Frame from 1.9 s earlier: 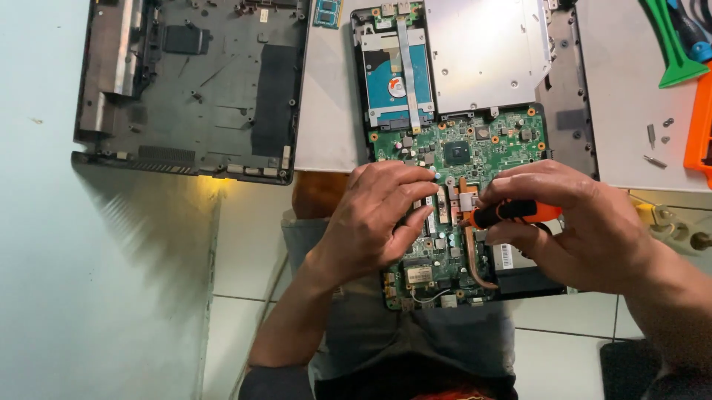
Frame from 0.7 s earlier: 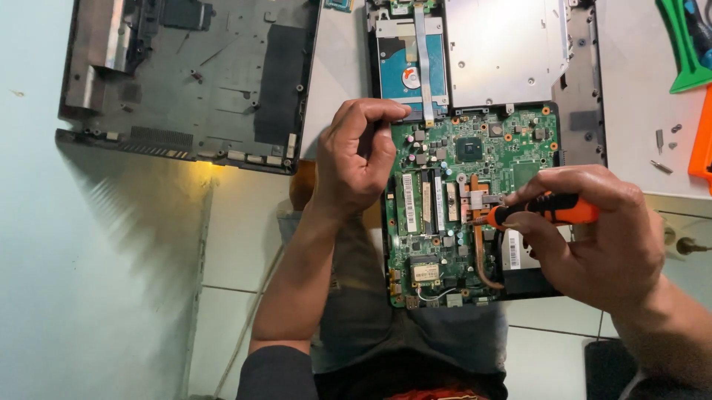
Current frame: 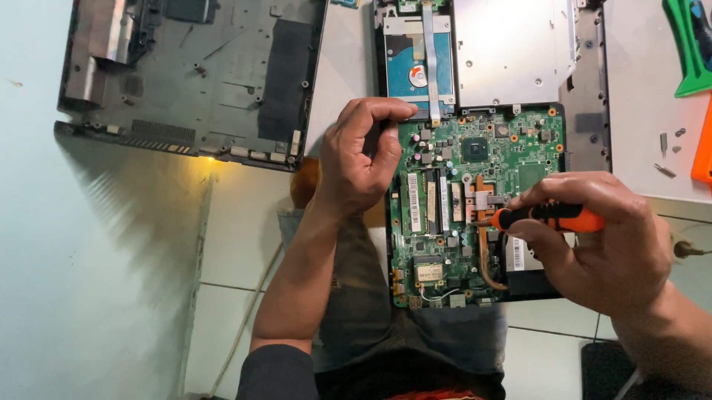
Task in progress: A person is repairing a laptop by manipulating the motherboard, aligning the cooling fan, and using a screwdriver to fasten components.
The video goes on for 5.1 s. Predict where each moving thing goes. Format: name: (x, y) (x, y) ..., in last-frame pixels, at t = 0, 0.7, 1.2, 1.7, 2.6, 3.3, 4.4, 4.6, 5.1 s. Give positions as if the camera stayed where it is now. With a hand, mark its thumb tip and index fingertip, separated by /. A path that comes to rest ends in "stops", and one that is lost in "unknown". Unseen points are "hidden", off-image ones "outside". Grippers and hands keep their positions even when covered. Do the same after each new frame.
orange and black screwdriver: (543, 217) (519, 236) (523, 233) (522, 238) (503, 226) (506, 225) (554, 198) (551, 195) (568, 192)
left hand: (389, 135)/(406, 114) (391, 138)/(406, 118) (390, 142)/(404, 126) (394, 147)/(406, 133) (491, 246)/(495, 217) (491, 241)/(509, 204) (441, 253)/(446, 224) (449, 241)/(454, 213) (460, 230)/(472, 205)
right hand: (517, 236)/(561, 189) (521, 273)/(516, 251) (545, 264)/(539, 236) (555, 266)/(546, 226) (509, 258)/(501, 210) (497, 257)/(489, 203) (538, 213)/(565, 173) (539, 204)/(563, 163) (554, 197)/(575, 158)

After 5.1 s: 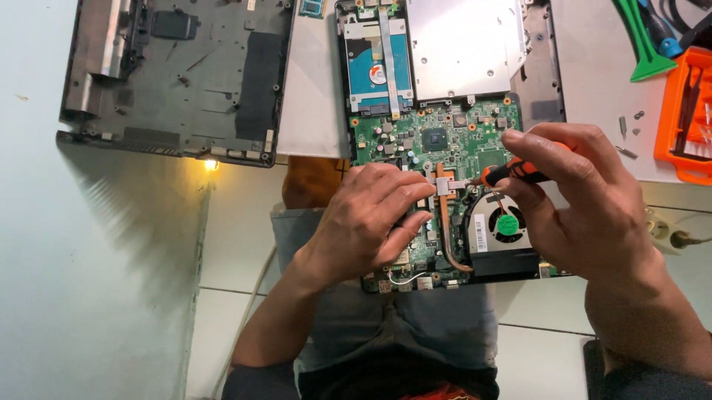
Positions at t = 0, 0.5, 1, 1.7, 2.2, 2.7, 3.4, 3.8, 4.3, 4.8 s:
orange and black screwdriver: (514, 172) (512, 174) (501, 172) (485, 173) (491, 144) (506, 148) (502, 165) (498, 174) (528, 271) (510, 293)
left hand: (421, 214)/(430, 189) (416, 214)/(432, 190) (468, 192)/(499, 138) (473, 194)/(500, 155) (487, 195)/(497, 138) (479, 182)/(494, 154) (487, 190)/(494, 148) (474, 192)/(485, 153) (416, 227)/(427, 200) (432, 324)/(427, 275)
right hand: (505, 179)/(514, 139) (514, 202)/(506, 176) (510, 207)/(492, 156) (486, 207)/(472, 151) (476, 206)/(466, 147) (477, 194)/(467, 154) (481, 202)/(475, 145) (490, 193)/(492, 145) (521, 285)/(550, 231) (503, 330)/(509, 293)

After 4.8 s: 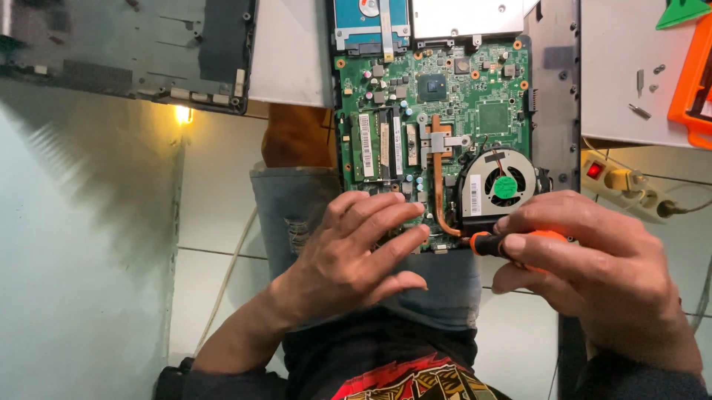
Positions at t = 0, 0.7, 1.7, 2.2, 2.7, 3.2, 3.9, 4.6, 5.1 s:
orange and black screwdriver: (510, 246) (495, 241) (500, 285) (510, 280) (536, 284) (540, 302) (519, 283) (515, 273) (526, 260)
opened laptop with exposed motherboard: (454, 98) (462, 99) (480, 80) (509, 87) stops
left hand: (426, 278)/(423, 226) (421, 252)/(402, 223) (455, 281)/(442, 219) (494, 291)/(539, 236) (502, 313)/(532, 277) (515, 319)/(530, 279) (495, 308)/(524, 267) (500, 295)/(523, 248) (491, 282)/(524, 252)
right hand: (500, 286)/(509, 243) (527, 264)/(496, 250) (509, 314)/(503, 298) (490, 316)/(509, 279) (492, 333)/(493, 302) (489, 352)/(491, 332) (511, 320)/(494, 311) (491, 314)/(485, 300) (514, 306)/(519, 288)

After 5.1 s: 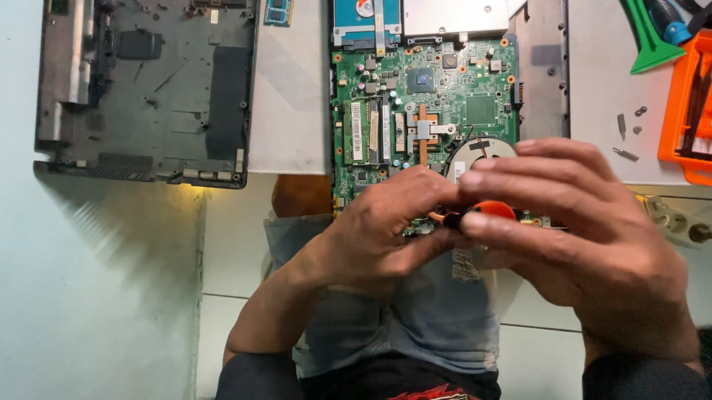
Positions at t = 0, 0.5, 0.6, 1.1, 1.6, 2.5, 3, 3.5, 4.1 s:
orange and black screwdriver: (476, 216) (413, 175) (420, 178) (352, 137) (320, 91) (319, 90) (319, 90) (320, 89) (318, 82)
left hand: (455, 242)/(472, 208) (422, 217)/(414, 163) (426, 220)/(419, 161) (374, 166)/(350, 128) (326, 109)/(312, 81) (329, 109)/(314, 77) (330, 110)/(314, 78) (330, 108)/(314, 77) (330, 104)/(312, 71)
right hand: (476, 258)/(471, 236) (498, 227)/(510, 185) (467, 235)/(477, 193) (550, 136)/(551, 123) (555, 120)/(550, 104) (479, 239)/(481, 128) (484, 233)/(493, 140) (482, 225)/(484, 136) (473, 132)/(470, 124)

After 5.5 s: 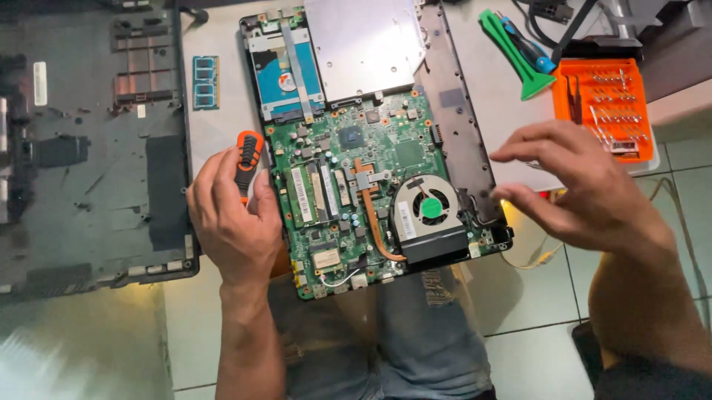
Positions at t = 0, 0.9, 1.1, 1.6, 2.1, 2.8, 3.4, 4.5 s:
orange and black screwdriver: (246, 167) (218, 192) stops
left hand: (263, 176)/(239, 150) (283, 293)/(272, 268) (277, 310)/(264, 293) (317, 307)/(285, 281) (333, 299)/(284, 277) (335, 298)/(287, 274) (338, 296)/(284, 272) (343, 293)/(341, 268)
right hand: (499, 194)/(494, 160) (443, 255)/(449, 237) (374, 282)/(374, 266) (345, 278)/(320, 265) (347, 265)/(317, 268) (351, 252)/(339, 239) (358, 263)/(329, 266) (520, 221)/(528, 212)

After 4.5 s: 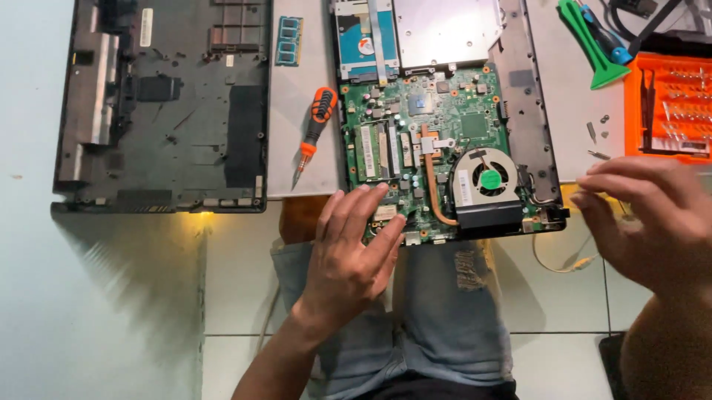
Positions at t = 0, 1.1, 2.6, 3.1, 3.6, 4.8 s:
left hand: (396, 238)/(399, 211) (410, 231)/(409, 223) (390, 159)/(392, 143) (387, 121)/(385, 123) (394, 117)/(375, 111) (407, 118)/(395, 109)
right hand: (578, 188)/(589, 176) (465, 242)/(481, 131) (456, 245)/(450, 143) (450, 245)/(450, 140) (446, 242)/(450, 139) (507, 240)/(584, 126)

